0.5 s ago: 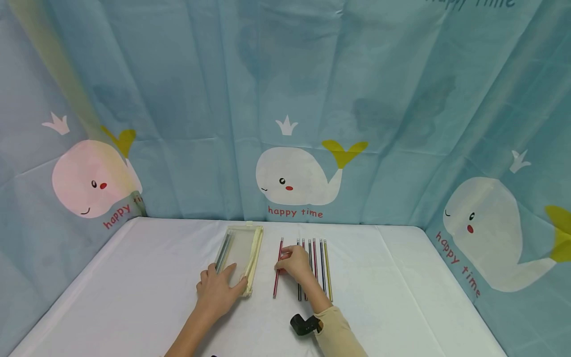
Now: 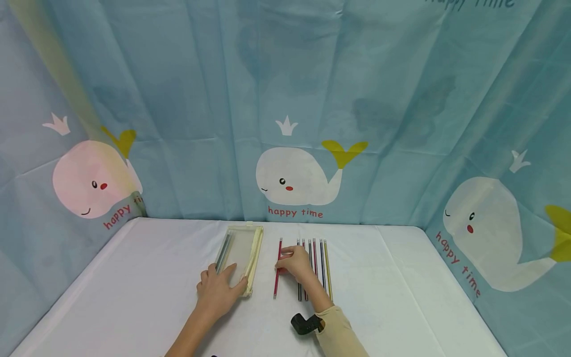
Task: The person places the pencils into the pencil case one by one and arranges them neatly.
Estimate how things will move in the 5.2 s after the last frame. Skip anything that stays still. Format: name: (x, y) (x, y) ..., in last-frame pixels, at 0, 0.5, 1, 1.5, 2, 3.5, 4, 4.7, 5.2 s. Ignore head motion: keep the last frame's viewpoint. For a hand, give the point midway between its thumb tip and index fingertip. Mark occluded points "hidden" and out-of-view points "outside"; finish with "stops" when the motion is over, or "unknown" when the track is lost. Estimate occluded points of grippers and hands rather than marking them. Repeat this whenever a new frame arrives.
red pencil: (277, 269) (278, 269) (277, 267) (276, 266) (274, 264) (261, 268) (257, 267) (253, 263) (251, 262)
right hand: (272, 261) (272, 260) (270, 258) (270, 256) (268, 252) (256, 259) (252, 258) (249, 253) (246, 253)

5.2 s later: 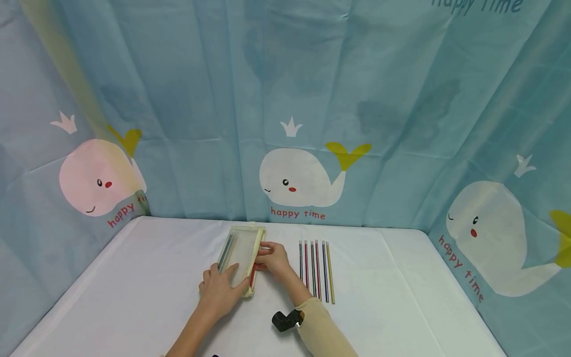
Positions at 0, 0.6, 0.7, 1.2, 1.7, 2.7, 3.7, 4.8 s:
red pencil: (256, 262) (253, 261) (233, 260) stops
dark blue pencil: (301, 271) (301, 271) (301, 271) (301, 271) (301, 271) (301, 271) (296, 272) (288, 272)
right hand: (248, 253) (246, 253) (246, 252) (258, 254) (268, 252) (288, 246) (286, 252) (280, 263)

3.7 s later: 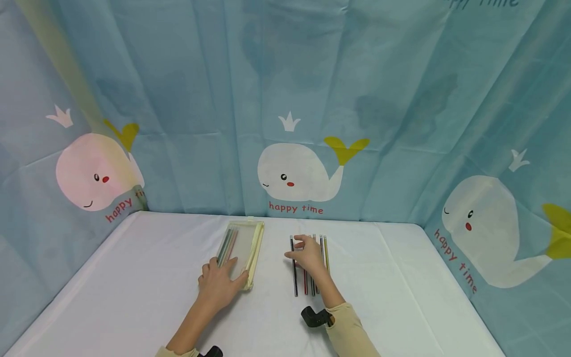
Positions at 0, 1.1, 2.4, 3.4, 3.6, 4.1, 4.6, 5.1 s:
dark blue pencil: (294, 266) (286, 266) (288, 264) (289, 260) (288, 260) (286, 258) (283, 256) (281, 257)
right hand: (284, 247) (278, 257) (281, 254) (282, 248) (282, 248) (280, 247) (277, 246) (273, 246)

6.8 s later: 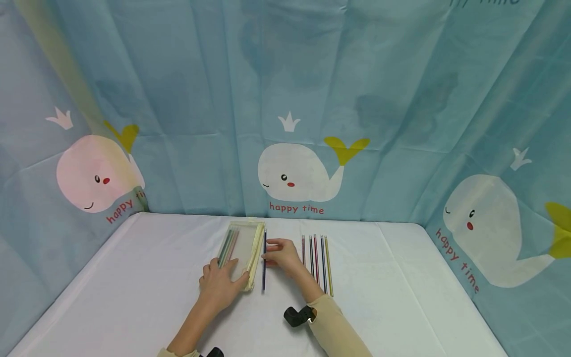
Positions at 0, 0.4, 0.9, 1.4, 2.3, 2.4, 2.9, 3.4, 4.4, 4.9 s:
dark blue pencil: (264, 261) (261, 259) (257, 257) (254, 257) (233, 254) stops
right hand: (258, 250) (254, 247) (252, 246) (247, 245) (248, 246) (249, 247) (260, 251) (274, 246) (292, 241) (294, 244)

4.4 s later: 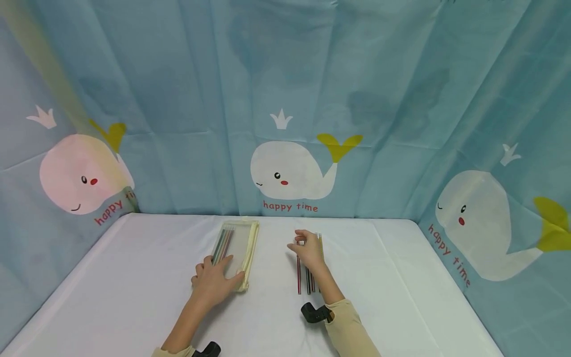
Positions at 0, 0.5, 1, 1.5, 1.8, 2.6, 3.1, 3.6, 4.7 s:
red pencil: (299, 264) (298, 264) (293, 265) (290, 265) (289, 264) (290, 263) (290, 260) (288, 257) (282, 256)
right hand: (286, 239) (288, 243) (285, 247) (281, 252) (281, 254) (284, 253) (284, 250) (282, 246) (275, 244)

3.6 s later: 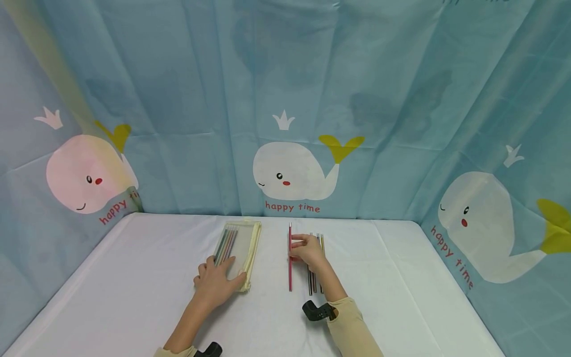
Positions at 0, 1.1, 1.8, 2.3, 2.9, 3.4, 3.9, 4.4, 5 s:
red pencil: (290, 257) (283, 256) (276, 259) (271, 262) (265, 263) (259, 261) (256, 257) (252, 257) (249, 257)
right hand: (284, 246) (277, 244) (269, 246) (264, 249) (257, 250) (253, 249) (250, 246) (247, 245) (243, 245)

